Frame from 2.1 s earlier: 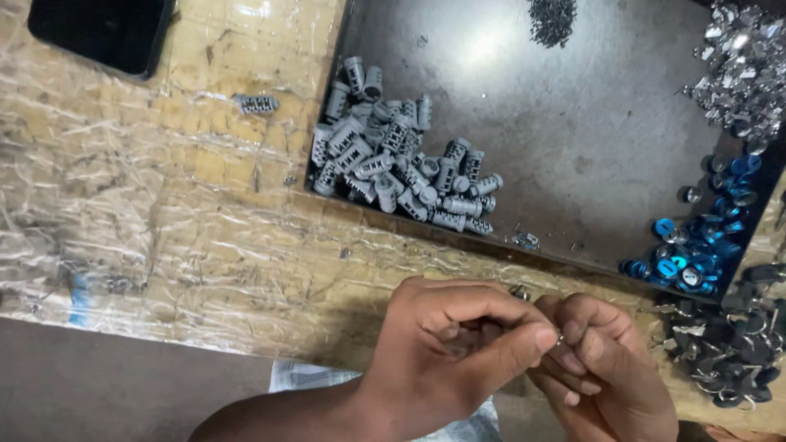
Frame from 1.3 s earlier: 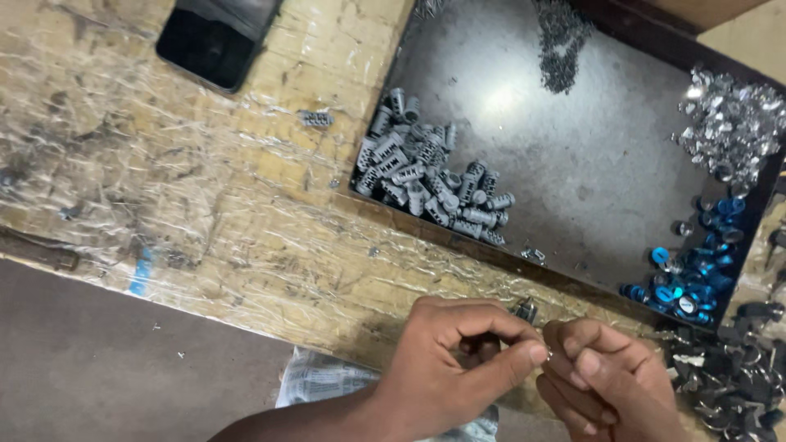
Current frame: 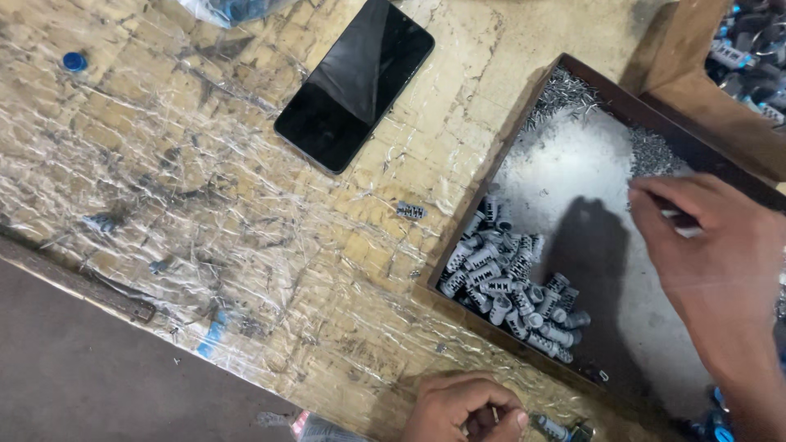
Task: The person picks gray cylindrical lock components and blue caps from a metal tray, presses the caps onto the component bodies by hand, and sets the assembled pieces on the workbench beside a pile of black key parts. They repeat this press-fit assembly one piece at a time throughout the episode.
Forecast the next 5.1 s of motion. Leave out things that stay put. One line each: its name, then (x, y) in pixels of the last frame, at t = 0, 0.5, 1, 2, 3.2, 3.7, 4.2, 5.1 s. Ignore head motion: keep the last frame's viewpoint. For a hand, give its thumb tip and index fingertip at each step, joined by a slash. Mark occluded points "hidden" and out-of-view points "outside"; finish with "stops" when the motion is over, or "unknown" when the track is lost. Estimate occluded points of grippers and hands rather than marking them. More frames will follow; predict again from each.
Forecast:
tiny silver metal plate: (517, 408) (513, 410) (509, 412) outside hidden (537, 406) outside (525, 414)
left hand: (519, 415)/(512, 413) (517, 420)/(514, 416) (502, 410)/(498, 412) outside (532, 410)/(530, 405) (525, 403)/(530, 405) outside (517, 421)/(522, 422)
right hand: (624, 189)/(627, 173) (670, 240)/(674, 236) (687, 301)/(680, 295) outside (601, 181)/(571, 162) (529, 408)/(537, 404) outside outside/(544, 421)

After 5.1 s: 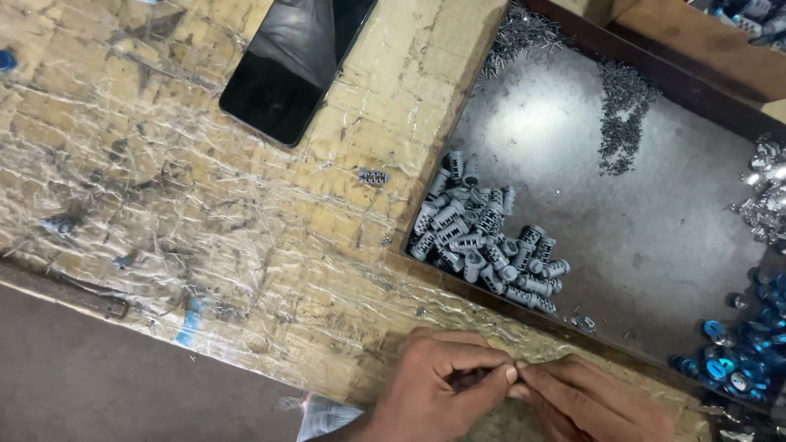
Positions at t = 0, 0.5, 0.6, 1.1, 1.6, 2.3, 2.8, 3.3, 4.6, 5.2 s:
gray lock cylinder with blue cap: (542, 380) (542, 380) (542, 380) (542, 380) (542, 380) (542, 380) (542, 380) (542, 380) (505, 334) (581, 357)
pair of black-headed keys on a ring: (570, 387) (570, 387) (570, 387) (570, 387) (570, 387) (570, 387) (570, 387) (570, 387) (543, 343) (597, 400)
gray slotted lock cylinder: (555, 268) (555, 275) (615, 269) (576, 402) (567, 425) (530, 435) (497, 386) (547, 409) (486, 387) (536, 437)
blue lock cap: hidden hidden hidden (686, 367) (686, 367) (686, 367) (671, 298) (563, 383) (496, 384) (544, 435)
tiny silver metal plate: (516, 366) (506, 364) (498, 361) (586, 411) (577, 426) hidden hidden hidden hidden hidden
left hand: (505, 373)/(510, 373) (493, 362)/(493, 368) (492, 355)/(491, 365) (570, 405)/(581, 426) (575, 421)/(562, 432) (533, 421)/(527, 407) (489, 374)/(483, 367) (534, 406)/(533, 403) (504, 394)/(497, 374) outside/(543, 423)
right hand: (536, 395)/(537, 371) (562, 284)/(568, 249) (618, 280)/(633, 238) (571, 406)/(590, 386) (567, 433)/(581, 409) outside/(536, 426) (678, 313)/(694, 305) (562, 407)/(555, 394) (546, 361)/(563, 363) (599, 416)/(597, 409)

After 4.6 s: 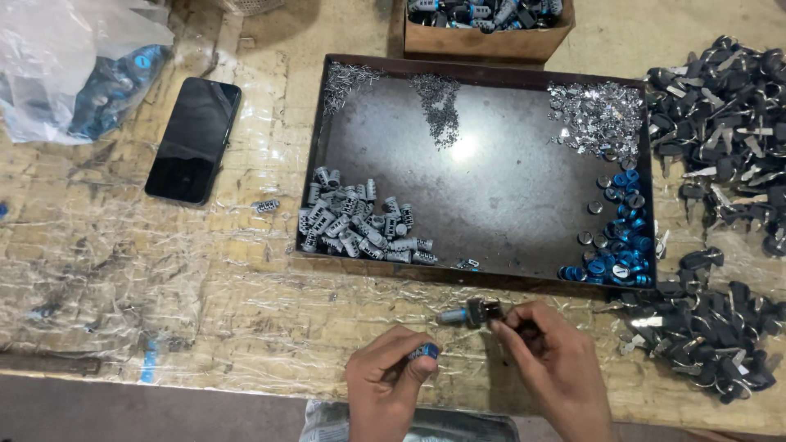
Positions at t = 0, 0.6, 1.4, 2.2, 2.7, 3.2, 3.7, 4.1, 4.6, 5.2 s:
gray lock cylinder with blue cap: (452, 317) (480, 298) (483, 342) hidden hidden hidden hidden hidden hidden hidden
pair of black-headed keys on a ring: (483, 312) (499, 327) (492, 381) hidden hidden hidden hidden hidden hidden hidden
gray slotted lock cylinder: (419, 355) (439, 364) (477, 390) hidden hidden hidden hidden hidden hidden hidden
blue lock cap: (430, 351) (448, 364) (481, 385) hidden hidden hidden hidden hidden hidden hidden
tiny silver metal plate: hidden hidden hidden hidden hidden (555, 155) (500, 237) (449, 314) hidden hidden
left hand: (439, 358)/(436, 346) (444, 374)/(459, 362) (468, 357)/(468, 399) (442, 341)/(449, 361) (433, 324)/(441, 342) (477, 332)/(485, 349) (486, 320)/(491, 316) (439, 317)/(445, 318) (436, 316)/(436, 320) (439, 318)/(436, 320)
right hand: (494, 328)/(510, 325) (510, 342)/(510, 339) (500, 397)/(487, 354) (563, 146)/(569, 140) (556, 133)/(561, 132) (562, 148)/(562, 139) (529, 265)/(525, 256) (493, 220)/(489, 211) (479, 147)/(481, 140) (476, 151)/(477, 143)

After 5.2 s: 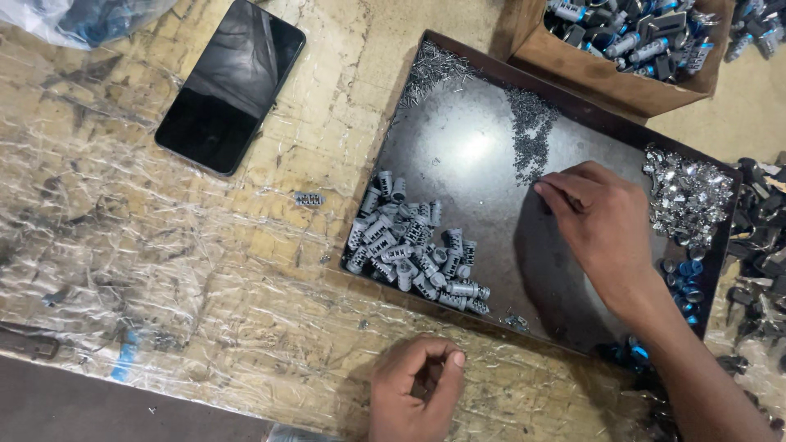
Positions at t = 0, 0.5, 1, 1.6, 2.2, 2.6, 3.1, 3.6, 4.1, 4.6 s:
tiny silver metal plate: hidden hidden hidden (528, 416) outside (527, 412) hidden hidden hidden hidden
left hand: (457, 355)/(453, 356) (454, 355)/(453, 365) (441, 369)/(442, 373) (515, 418)/(514, 418) outside outside/(512, 438) (447, 350)/(444, 355) (469, 378)/(460, 381) (468, 380)/(457, 382) (442, 352)/(444, 357)
right hand: (545, 189)/(547, 180) (577, 248)/(567, 255) (546, 329)/(545, 311) (557, 411)/(542, 405) outside/(537, 435) (540, 409)/(534, 409) (466, 127)/(464, 110) (495, 128)/(493, 114) (491, 175)/(463, 155) (486, 241)/(490, 226)

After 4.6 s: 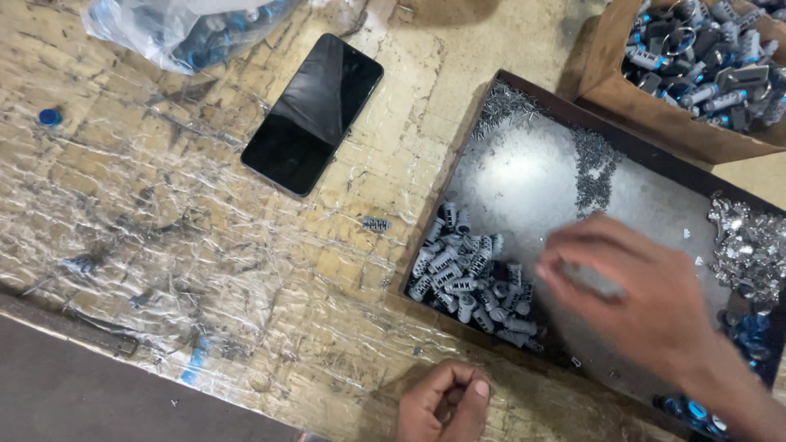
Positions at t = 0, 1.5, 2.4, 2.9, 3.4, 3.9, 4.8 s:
gray slotted lock cylinder: hidden (520, 329) outside outside outside outside outside
blue lock cap: hidden hidden (658, 404) (658, 404) (658, 404) (658, 349) outside
left hand: (482, 382)/(484, 388) (493, 418)/(490, 427) outside outside outside (508, 440)/(509, 428) outside
right hand: (544, 277)/(549, 263) (516, 344)/(529, 307) outside outside outside (661, 355)/(672, 356) outside

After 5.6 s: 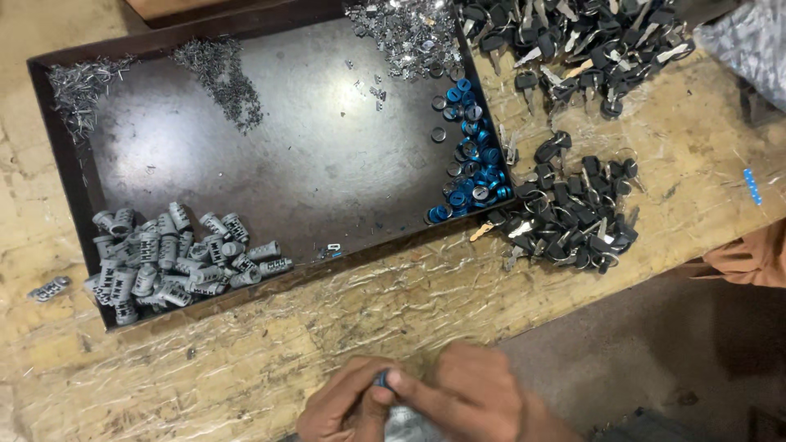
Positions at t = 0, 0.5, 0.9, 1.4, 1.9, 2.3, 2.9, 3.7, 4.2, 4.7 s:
gray slotted lock cylinder: (379, 381) (374, 345) (337, 363) (334, 344) (380, 306) (356, 307) (341, 307) stops
blue lock cap: (384, 378) (383, 340) (352, 352) (347, 336) (394, 302) (372, 301) (365, 301) stops
pair of black-headed keys on a ring: hidden (551, 234) (404, 318) (409, 311) (399, 281) (385, 291) stops
left hand: (392, 380)/(393, 365) (388, 344)/(390, 336) (357, 356)/(363, 337) (337, 342)/(348, 321) (400, 321)/(389, 295) (384, 319)/(366, 296) (343, 324)/(351, 321) (320, 329)/(325, 332) (322, 325)/(324, 332) (338, 317)/(344, 316)
right hand: (431, 410)/(407, 380) (564, 228)/(573, 207) (414, 335)/(416, 334) (427, 322)/(429, 326) (459, 171)/(457, 147) (387, 95)/(397, 85) (402, 247)/(386, 228) (362, 173)/(358, 161) (350, 180)/(348, 168) (397, 261)/(397, 270)

